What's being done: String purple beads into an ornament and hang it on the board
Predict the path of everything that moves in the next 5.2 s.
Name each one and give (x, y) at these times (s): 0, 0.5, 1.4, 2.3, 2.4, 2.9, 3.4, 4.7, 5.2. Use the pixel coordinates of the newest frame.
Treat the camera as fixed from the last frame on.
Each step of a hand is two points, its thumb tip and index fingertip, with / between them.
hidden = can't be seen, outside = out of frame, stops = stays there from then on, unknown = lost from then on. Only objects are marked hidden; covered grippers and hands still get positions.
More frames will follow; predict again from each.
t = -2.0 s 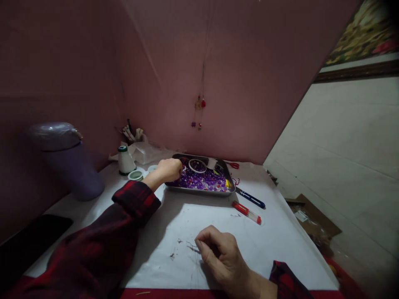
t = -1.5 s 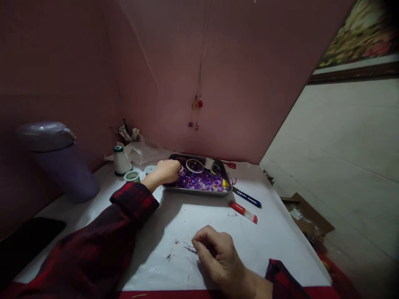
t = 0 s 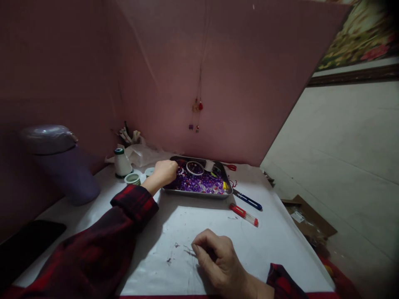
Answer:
white bangle: (195, 168) (195, 168) (195, 168) (195, 168) (195, 168) (193, 161) (184, 149) (174, 159) (174, 159)
pale pink bead bracelet: (180, 171) (183, 177) (206, 185) stops
left hand: (176, 171)/(179, 172) (179, 174)/(178, 175) (174, 163)/(175, 164) (185, 177)/(189, 179) (183, 168)/(186, 168) (186, 161)/(188, 162) (179, 153)/(179, 153) (184, 166)/(190, 167) (183, 168)/(186, 171)

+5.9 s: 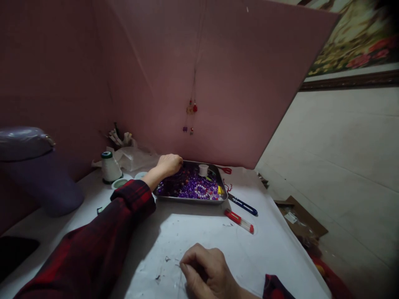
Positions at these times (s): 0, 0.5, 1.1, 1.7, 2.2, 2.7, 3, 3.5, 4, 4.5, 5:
pale pink bead bracelet: (200, 190) (200, 190) (200, 190) (200, 190) (200, 190) (192, 184) (188, 180) (180, 174) stops
left hand: (179, 165)/(182, 165) (181, 170)/(184, 170) (182, 178)/(181, 177) (178, 168)/(176, 166) (194, 179)/(193, 180) (191, 176)/(193, 175) (188, 191)/(190, 184) (183, 162)/(182, 161) (185, 176)/(187, 178) (172, 188)/(176, 195) (180, 188)/(194, 191)

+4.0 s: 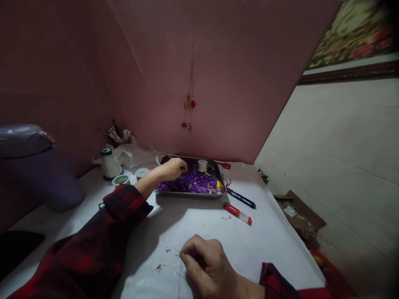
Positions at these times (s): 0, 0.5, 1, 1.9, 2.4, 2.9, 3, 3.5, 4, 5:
dark beaded strand: hidden hidden hidden hidden hidden hidden hidden hidden (185, 173) (176, 169)
left hand: (184, 171)/(186, 174) (171, 183)/(175, 190) (179, 183)/(193, 186) (174, 183)/(176, 179) (181, 180)/(183, 179) (170, 165)/(172, 162) (169, 169)/(171, 167) (179, 176)/(185, 176) (184, 168)/(187, 169) (180, 158)/(184, 156)
right hand: (186, 260)/(185, 266) (186, 260)/(186, 265) (185, 260)/(185, 265) (186, 258)/(186, 264) (186, 258)/(186, 264) (184, 255)/(185, 263) (178, 256)/(178, 264) (163, 269)/(157, 274) stops

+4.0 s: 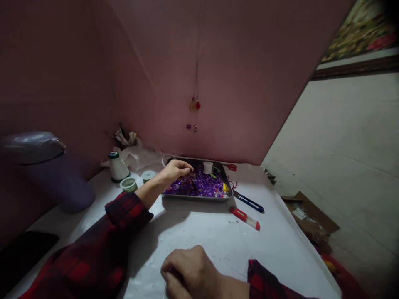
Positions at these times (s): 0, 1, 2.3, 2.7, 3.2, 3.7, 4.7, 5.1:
dark blue thread snips: (249, 202) (249, 202) (249, 202) (249, 202) (249, 202) (249, 202) (250, 189) (204, 184)
dark beaded strand: (191, 176) (182, 172) (187, 178) stops
thin beading thread: hidden hidden (183, 228) (201, 217) (192, 226) (167, 235) (220, 295) (220, 295)
left hand: (190, 170)/(193, 171) (186, 161)/(190, 159) (191, 174)/(188, 169) (188, 176)/(187, 171) stops
right hand: (173, 277)/(164, 280) (173, 274)/(165, 279) (186, 227)/(189, 233) (210, 199)/(217, 201) (198, 218)/(202, 221) (174, 227)/(171, 232) (252, 193)/(249, 196) (203, 177)/(201, 190)

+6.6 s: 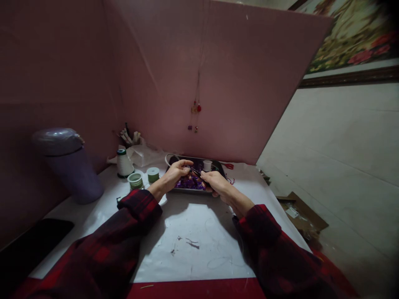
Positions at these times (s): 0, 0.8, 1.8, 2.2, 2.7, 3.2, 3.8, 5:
dark blue thread snips: (200, 174) (204, 175) (210, 170) (208, 169) (210, 169) (210, 171) (214, 168) (242, 164)
left hand: (193, 172)/(194, 164) (196, 174)/(196, 165) (190, 165)/(190, 163) (188, 167)/(187, 161) (190, 168)/(194, 164) (190, 164)/(192, 167) (166, 153)/(165, 154) unknown
right hand: (200, 172)/(200, 182) (201, 172)/(202, 179) (198, 176)/(201, 171) (197, 175)/(201, 176) (199, 174)/(203, 174) (201, 173)/(202, 176) (208, 169)/(209, 173) (239, 164)/(238, 167)

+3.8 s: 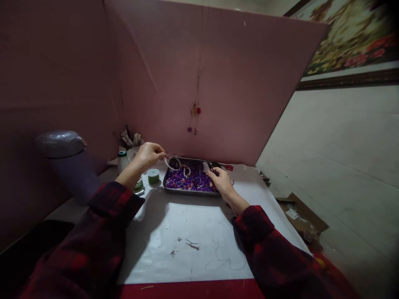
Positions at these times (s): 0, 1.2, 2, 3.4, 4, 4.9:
dark blue thread snips: (213, 169) (241, 165) (227, 161) (206, 169) (211, 169) (209, 179)
right hand: (207, 170)/(208, 175) (238, 166)/(237, 169) (223, 161)/(223, 163) (201, 173)/(201, 173) (205, 171)/(206, 171) (205, 168)/(203, 175)

